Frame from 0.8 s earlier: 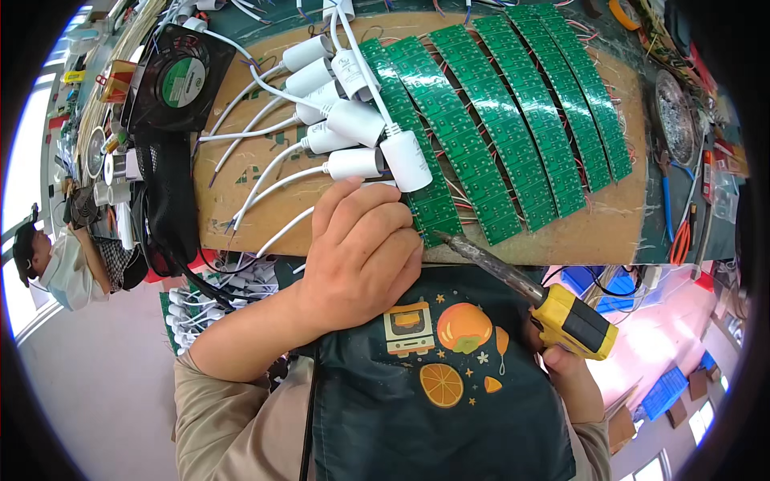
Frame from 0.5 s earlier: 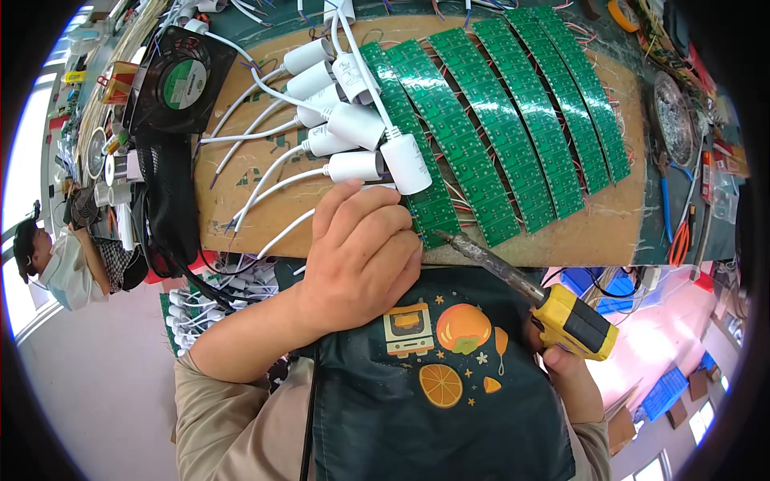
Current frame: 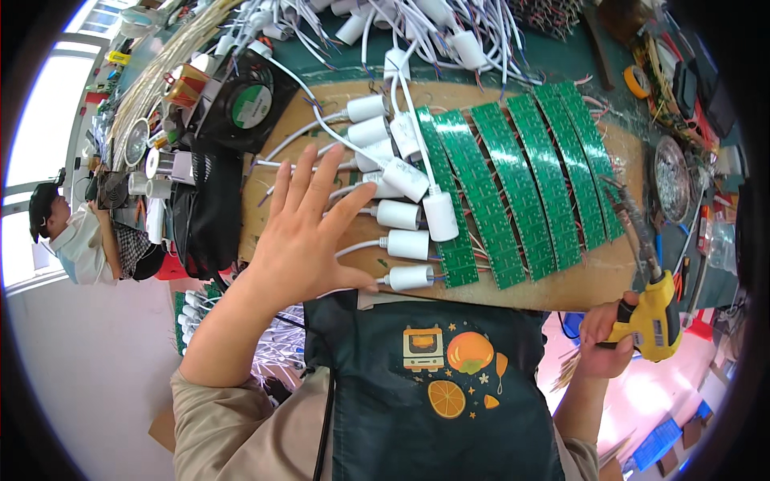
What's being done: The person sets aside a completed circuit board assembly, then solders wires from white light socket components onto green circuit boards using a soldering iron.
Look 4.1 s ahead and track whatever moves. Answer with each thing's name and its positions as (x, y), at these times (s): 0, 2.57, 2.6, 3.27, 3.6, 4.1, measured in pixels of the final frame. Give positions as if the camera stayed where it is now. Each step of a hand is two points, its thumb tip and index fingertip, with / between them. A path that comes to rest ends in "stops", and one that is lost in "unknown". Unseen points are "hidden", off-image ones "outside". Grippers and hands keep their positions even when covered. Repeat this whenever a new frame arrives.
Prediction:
yellow soldering gun: (654, 310) (678, 246) (674, 238) (667, 259) stops
green circuit board with attached white sockets: (415, 198) (204, 313) (200, 322) hidden hidden hidden
white light socket with cable: (396, 64) (396, 64) (396, 64) (395, 65) (391, 83) (302, 124)
left hand: (368, 276)/(368, 179) (210, 345)/(207, 352) (212, 349)/(209, 357) (366, 100)/(389, 74) (378, 87)/(400, 71) (307, 144)/(244, 44)
right hand: (629, 343)/(626, 287) (663, 261)/(650, 219) (660, 260)/(648, 218) (650, 279)/(640, 238) stops

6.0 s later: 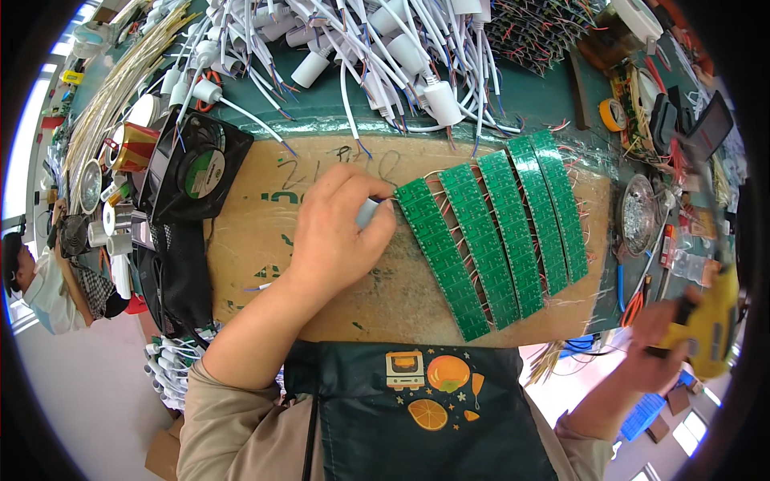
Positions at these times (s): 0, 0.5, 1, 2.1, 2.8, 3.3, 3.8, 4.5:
yellow soldering gun: (712, 319) (722, 327) hidden (537, 275) (532, 273) (537, 279) stops

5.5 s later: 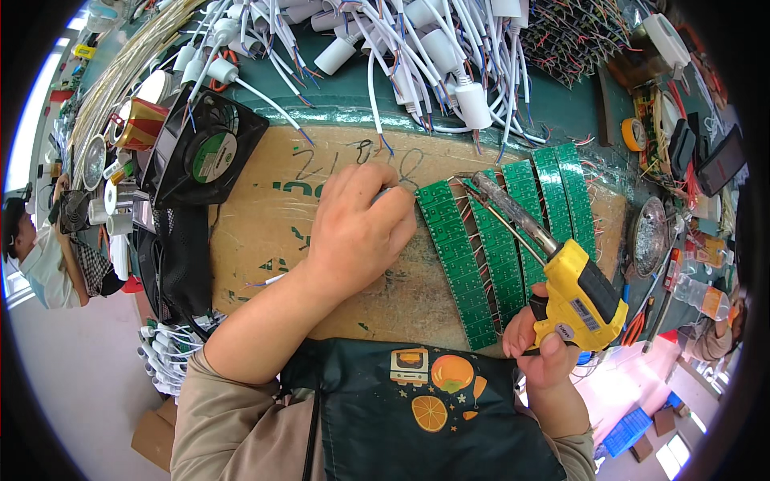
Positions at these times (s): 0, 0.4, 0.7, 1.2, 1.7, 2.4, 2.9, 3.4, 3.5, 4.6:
yellow soldering gun: (577, 293) (579, 294) (582, 298) (603, 300) (600, 300) (601, 301) (595, 301) (590, 298) (590, 296) (550, 316)
white light socket with cable: hidden hidden hidden (389, 122) (339, 198) (335, 207) (291, 202) (347, 278) (387, 282) hidden
white light socket with cable: hidden hidden hidden hidden (371, 88) (371, 88) (370, 108) (377, 115) stops
left hand: (399, 206)/(404, 200) (402, 207)/(406, 188) (388, 152)/(384, 125) (297, 270)/(288, 250) (339, 280)/(322, 244) (337, 224)/(341, 186) (281, 220)/(291, 160) (342, 283)/(356, 255) (374, 288)/(392, 262) (396, 226)/(408, 212)
right hand: (550, 339)/(532, 279) (552, 338)/(534, 281) (555, 341)/(537, 282) (574, 339)/(558, 280) (572, 340)/(554, 279) (572, 339)/(555, 280) (566, 342)/(548, 281) (561, 341)/(543, 278) (559, 342)/(541, 278) (509, 359)/(507, 309)

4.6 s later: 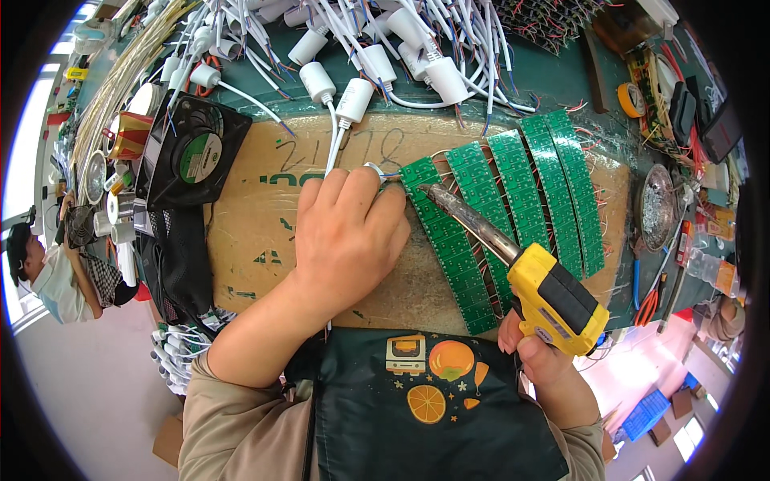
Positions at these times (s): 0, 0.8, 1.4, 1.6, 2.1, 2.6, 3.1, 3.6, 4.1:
yellow soldering gun: (553, 296) (554, 296) (542, 292) (542, 291) (539, 290) (550, 291) stops
white light socket with cable: hidden (377, 201) (377, 204) (378, 204) (377, 204) (377, 204) (389, 215) (396, 211) (396, 218)
left hand: (384, 209)/(394, 194) (385, 213)/(400, 197) (385, 215)/(400, 196) (386, 216)/(401, 197) (386, 215)/(400, 199) (387, 213)/(400, 199) (382, 236)/(385, 196) (383, 227)/(391, 192) (402, 224)/(398, 191)
right hand: (512, 343)/(508, 290) (509, 349)/(513, 283) (506, 344)/(508, 288) (506, 341)/(507, 291) (504, 338)/(506, 286) (513, 341)/(512, 279) stops

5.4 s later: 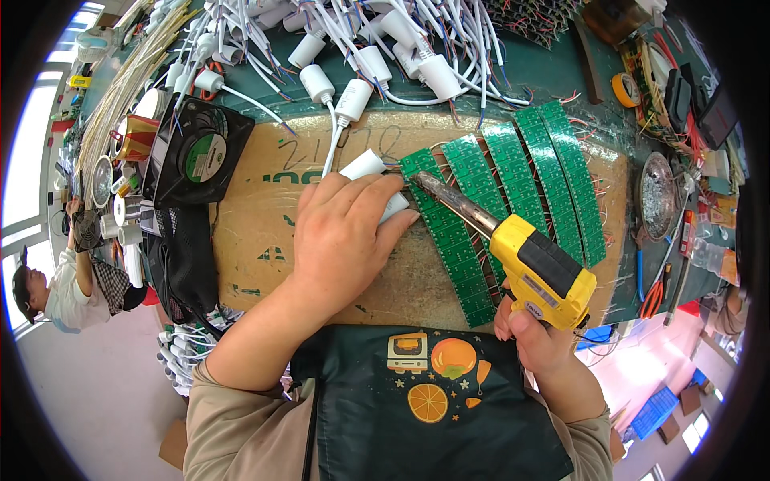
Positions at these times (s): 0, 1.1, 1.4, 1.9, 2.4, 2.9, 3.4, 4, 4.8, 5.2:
yellow soldering gun: (539, 268) (541, 269) (543, 269) (541, 270) (537, 268) (540, 269) (675, 304) (638, 294) (628, 290) (627, 289)
white light socket with cable: (393, 207) (392, 210) (392, 211) (381, 195) (384, 201) (387, 207) (390, 214) stops
white light socket with cable: (354, 100) (354, 100) (354, 100) (354, 100) (354, 100) (354, 100) (354, 100) (354, 100) (338, 189) (394, 330)
white light socket with cable: (316, 83) (316, 83) (316, 83) (316, 83) (316, 83) (316, 83) (316, 83) (316, 83) (352, 120) (414, 300)
right hand: (502, 320)/(506, 273) (509, 322)/(509, 266) (511, 321)/(510, 267) (508, 323)/(509, 269) (506, 316)/(508, 272) (509, 320)/(509, 265) (646, 322)/(644, 272) (616, 317)/(611, 264) (603, 314)/(600, 262) (602, 314)/(598, 259)

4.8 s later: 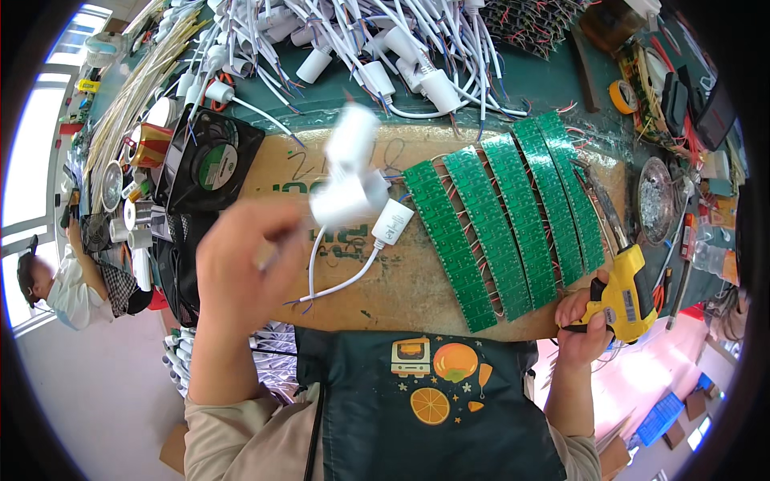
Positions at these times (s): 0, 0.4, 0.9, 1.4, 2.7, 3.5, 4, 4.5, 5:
yellow soldering gun: (626, 292) (624, 292) (600, 316) (552, 283) (534, 272) (685, 335) (657, 295) (620, 297) (619, 297)
white light socket with cable: (339, 201) (395, 335) stops
white light socket with cable: (351, 136) (414, 306) stops
left hand: (292, 236)/(293, 211) (363, 321)/(367, 288) (392, 225)/(391, 195) (391, 201)/(382, 188) (388, 197)/(384, 193) (376, 195)/(373, 193) (380, 194)/(376, 190) (388, 200)/(380, 187) (365, 263)/(371, 233)
right hand: (601, 317)/(598, 265) (600, 317)/(596, 263) (562, 358)/(562, 274) (507, 328)/(500, 300) (506, 321)/(505, 269) (659, 333)/(669, 292) (633, 315)/(630, 272) (595, 325)/(588, 269) (593, 327)/(588, 269)

